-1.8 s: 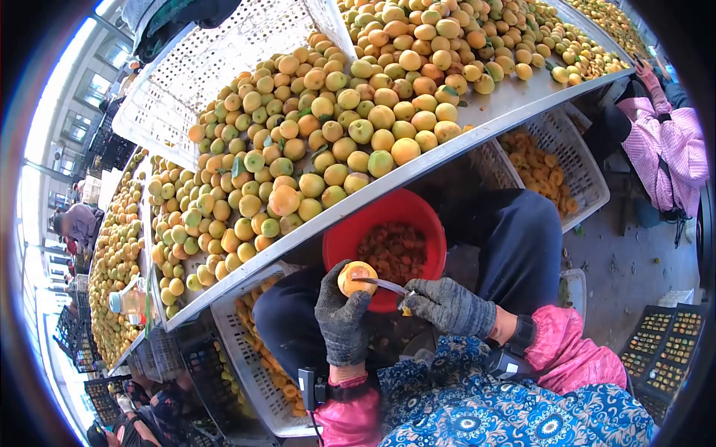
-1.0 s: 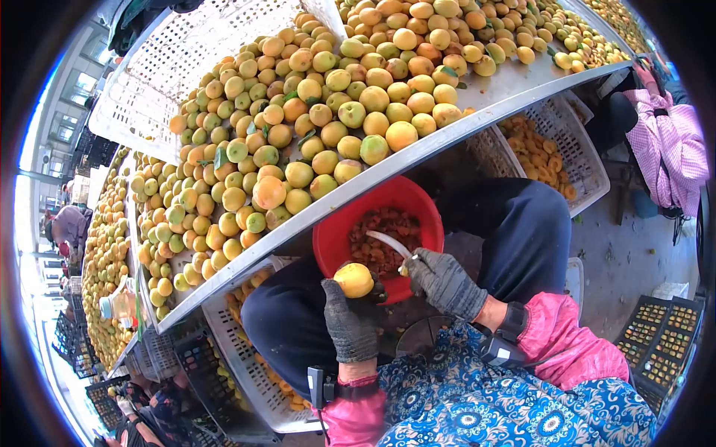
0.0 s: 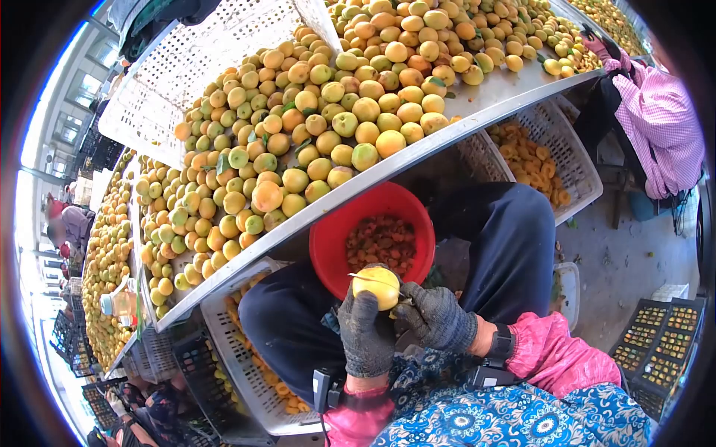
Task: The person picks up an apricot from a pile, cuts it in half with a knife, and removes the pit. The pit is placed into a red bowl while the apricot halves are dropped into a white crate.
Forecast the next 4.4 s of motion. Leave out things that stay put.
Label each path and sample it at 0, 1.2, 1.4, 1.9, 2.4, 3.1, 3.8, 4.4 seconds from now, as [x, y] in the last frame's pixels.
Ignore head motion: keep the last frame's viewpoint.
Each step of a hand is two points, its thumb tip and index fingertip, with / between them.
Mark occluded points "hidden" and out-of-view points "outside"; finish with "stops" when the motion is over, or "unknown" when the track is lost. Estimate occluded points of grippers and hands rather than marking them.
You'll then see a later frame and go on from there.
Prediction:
curved knife with red handle: [398, 294] [404, 304] [399, 301] [412, 308] [400, 305] [394, 315] [395, 308] [403, 283]
yellow apricot: [376, 287] [378, 299] [374, 297] [390, 320] [386, 320] [381, 311] [380, 311] [378, 300]
left hand: [357, 295]/[378, 271] [401, 306]/[373, 286] [395, 303]/[365, 285] [364, 310]/[393, 296] [360, 294]/[391, 302] [362, 285]/[386, 296] [355, 298]/[377, 295] [383, 311]/[371, 285]
right hand: [393, 314]/[389, 285] [406, 322]/[394, 270] [400, 316]/[390, 270] [405, 345]/[379, 293] [389, 330]/[378, 298] [387, 336]/[374, 288] [386, 323]/[373, 289] [383, 298]/[383, 287]

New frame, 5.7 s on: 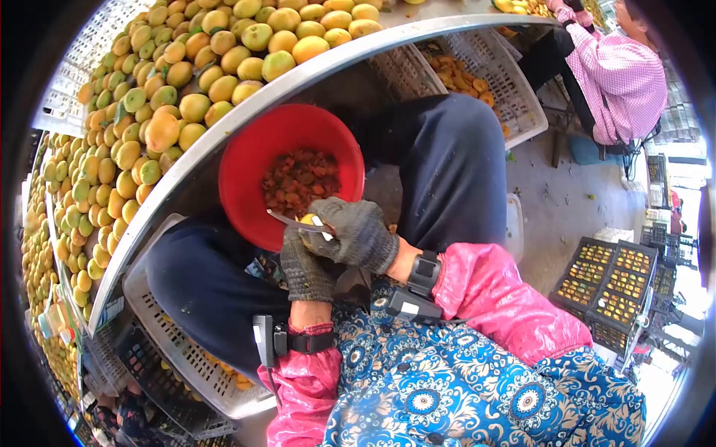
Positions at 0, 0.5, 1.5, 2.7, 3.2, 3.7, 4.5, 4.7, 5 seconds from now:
curved knife with red handle: [315, 228] [354, 148] [306, 232] [313, 210] [308, 185] [334, 164] [297, 186] [292, 185] [287, 196]
yellow apricot: [310, 225] [302, 265] [282, 297] [287, 219] [294, 228] [289, 224] [265, 250] [177, 304] hidden
left hand: [289, 221]/[312, 214] [267, 239]/[302, 226] [223, 279]/[258, 237] [269, 221]/[295, 218] [248, 229]/[286, 207] [311, 235]/[280, 203] [303, 266]/[248, 227] [209, 308]/[153, 286] [122, 309]/[98, 298]
right hand: [309, 232]/[322, 217] [355, 155]/[311, 187] [291, 283]/[256, 261] [291, 222]/[288, 208] [291, 202]/[290, 186] [305, 195]/[313, 164] [280, 237]/[280, 233] [277, 224]/[281, 215] [300, 213]/[302, 195]

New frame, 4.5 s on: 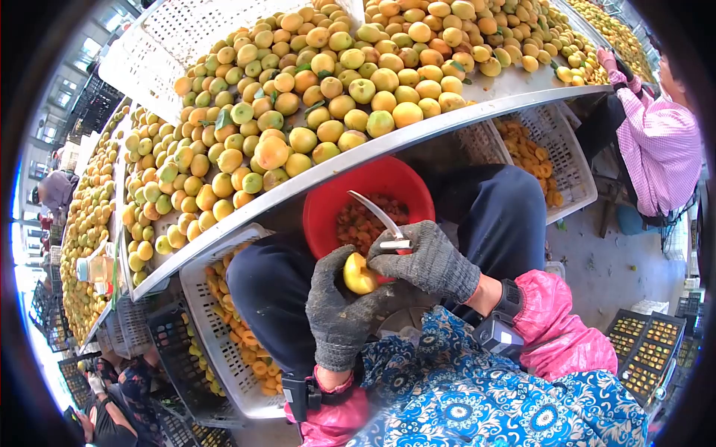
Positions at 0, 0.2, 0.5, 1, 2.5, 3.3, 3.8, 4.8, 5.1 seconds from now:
curved knife with red handle: [395, 231] [389, 229] [378, 236] [386, 204] [408, 259] [398, 256] [439, 216] [416, 238] [429, 213]
yellow apricot: [360, 274] [274, 298] hidden hidden hidden hidden hidden hidden hidden
large orange apricot: [272, 152] [272, 152] [272, 152] [272, 148] [382, 256] [374, 243] [360, 248] [388, 270] [371, 283]
left hand: [387, 292]/[351, 253] [303, 307]/[255, 278] [205, 288]/[181, 271] [286, 149]/[258, 143] [398, 273]/[377, 229] [391, 258]/[358, 220] [361, 241]/[359, 231] [355, 258]/[383, 256] [324, 264]/[373, 256]
right hand: [376, 267]/[373, 263] [373, 256]/[375, 250] [386, 252]/[389, 238] [391, 220]/[398, 214] [413, 278]/[405, 246] [402, 274]/[392, 216] [416, 261]/[408, 218] [388, 261]/[389, 237] [419, 215]/[380, 243]

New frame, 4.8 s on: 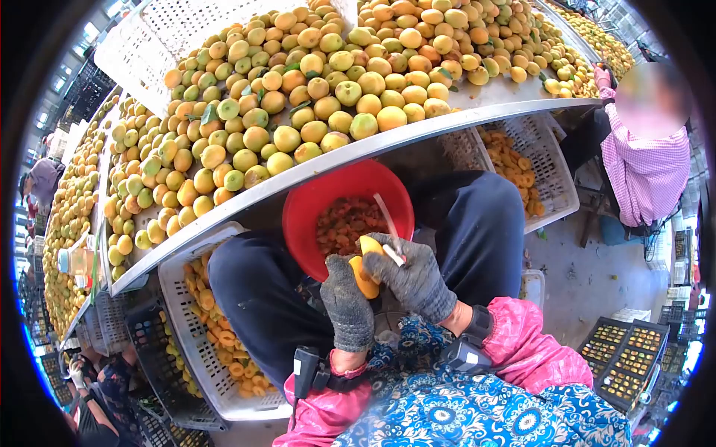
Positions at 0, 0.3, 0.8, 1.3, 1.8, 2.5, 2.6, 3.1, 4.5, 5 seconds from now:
curved knife with red handle: [395, 240] [408, 215] [202, 240] [331, 179] [401, 148] [377, 144] [350, 190] [374, 171] [368, 134] [383, 175]
large orange apricot: [366, 272] [347, 284] [326, 313] [334, 325] [361, 290] [325, 241] [319, 240] [309, 249] hidden hidden
yellow-green apricot: [286, 139] [286, 139] [286, 139] [286, 139] [286, 139] [286, 139] [286, 139] [286, 139] [302, 130] [331, 191]
left hand: [333, 258]/[361, 257] [301, 263]/[351, 257] [282, 285]/[321, 277] [300, 289]/[331, 291] [342, 253]/[360, 257] [291, 221]/[327, 214] [280, 223]/[315, 210] [272, 239]/[305, 213] [299, 121]/[303, 116] [339, 194]/[336, 176]
right hand: [366, 262]/[368, 238] [399, 217]/[358, 244] [186, 298]/[184, 260] [308, 182]/[292, 216] [376, 149]/[357, 175] [346, 167]/[335, 185] [334, 223]/[320, 208] [338, 198]/[340, 206] [372, 162]/[366, 147] [385, 204]/[376, 183]

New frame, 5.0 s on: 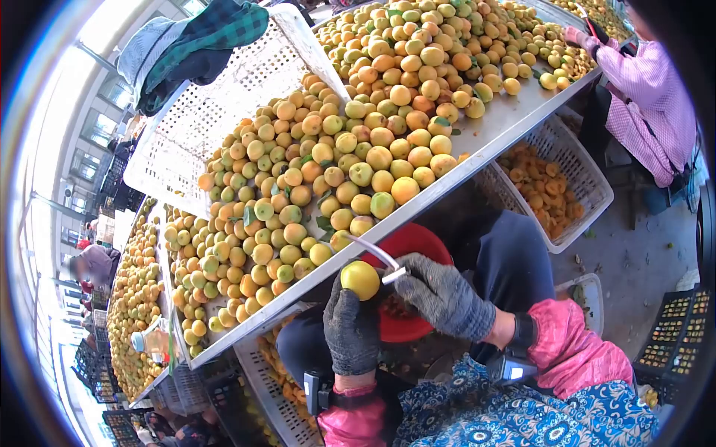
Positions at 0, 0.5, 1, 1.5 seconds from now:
curved knife with red handle: [393, 265] [408, 303] [419, 308] [417, 307]
yellow-green apricot: [359, 280] [384, 305] [396, 314] [387, 312]
left hand: [360, 289]/[360, 267] [372, 322]/[385, 289] [401, 331]/[390, 295] [401, 333]/[389, 301]
right hand: [398, 291]/[390, 271] [412, 328]/[405, 294] [429, 325]/[417, 311] [425, 324]/[420, 306]

